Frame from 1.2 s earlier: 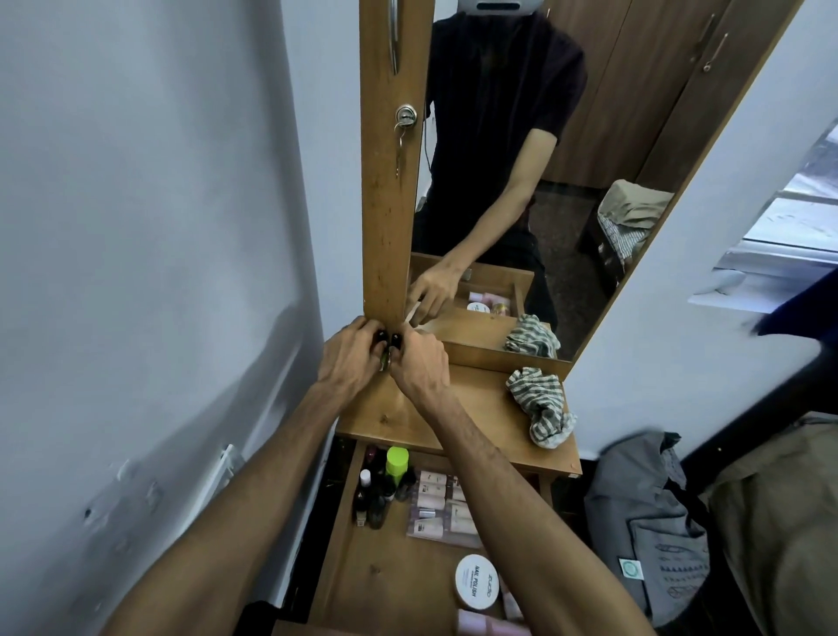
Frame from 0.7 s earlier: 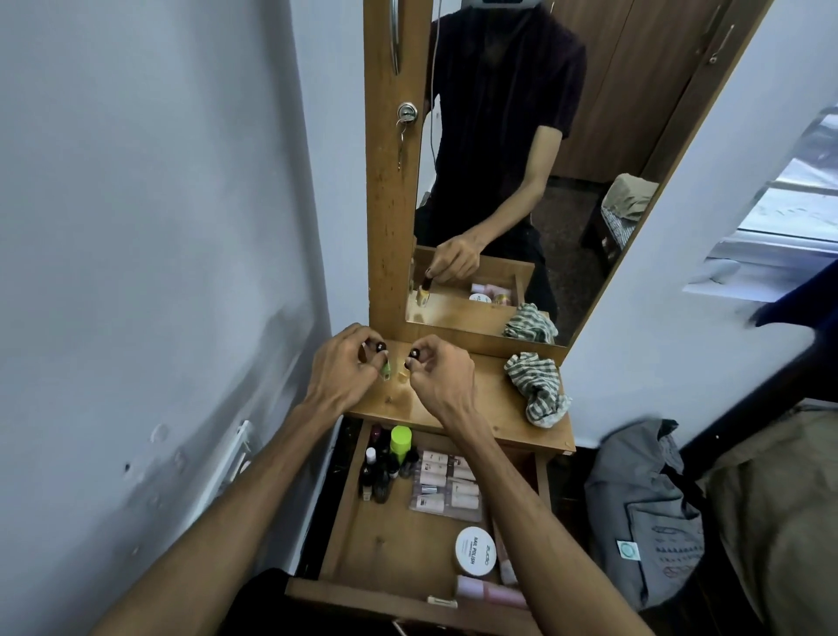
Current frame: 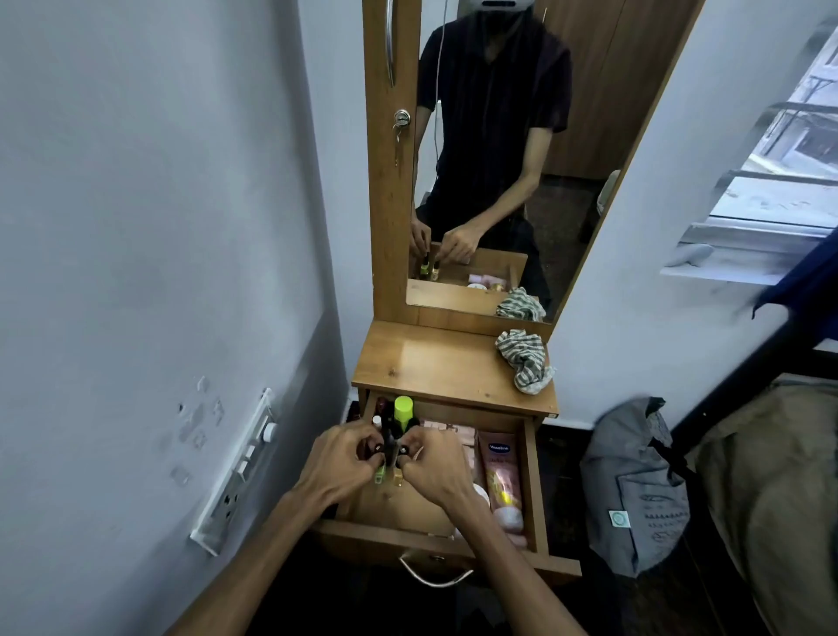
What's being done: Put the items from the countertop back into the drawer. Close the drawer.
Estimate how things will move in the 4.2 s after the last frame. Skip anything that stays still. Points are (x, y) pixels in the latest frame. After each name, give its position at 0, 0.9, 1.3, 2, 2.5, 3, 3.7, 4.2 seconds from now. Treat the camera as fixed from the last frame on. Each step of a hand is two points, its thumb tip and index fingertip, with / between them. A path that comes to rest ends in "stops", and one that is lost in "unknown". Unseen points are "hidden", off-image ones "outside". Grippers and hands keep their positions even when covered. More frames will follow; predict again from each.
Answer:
green nail polish bottle with black cap: (378, 464) (361, 457) (363, 457) (383, 493) (383, 493) (383, 493) hidden hidden
yellow nail polish bottle with black cap: (399, 466) (376, 463) (377, 465) (397, 497) (397, 497) (397, 497) hidden hidden
wooden drawer with metal handle: (443, 496) (443, 496) (443, 496) (443, 496) (438, 495) (440, 473) (443, 433) (444, 422)
left hand: (379, 458)/(379, 449) (369, 463)/(370, 452) (370, 465)/(371, 448) (344, 512)/(346, 503) (337, 530)/(325, 516) (346, 490)/(338, 509) (386, 430)/(379, 415) (410, 432)/(394, 404)
right hand: (406, 460)/(399, 450) (383, 462)/(379, 452) (385, 469)/(378, 445) (482, 520)/(478, 520) (517, 564)/(531, 567) (516, 524)/(528, 531) (505, 442)/(513, 431) (475, 440)/(505, 415)

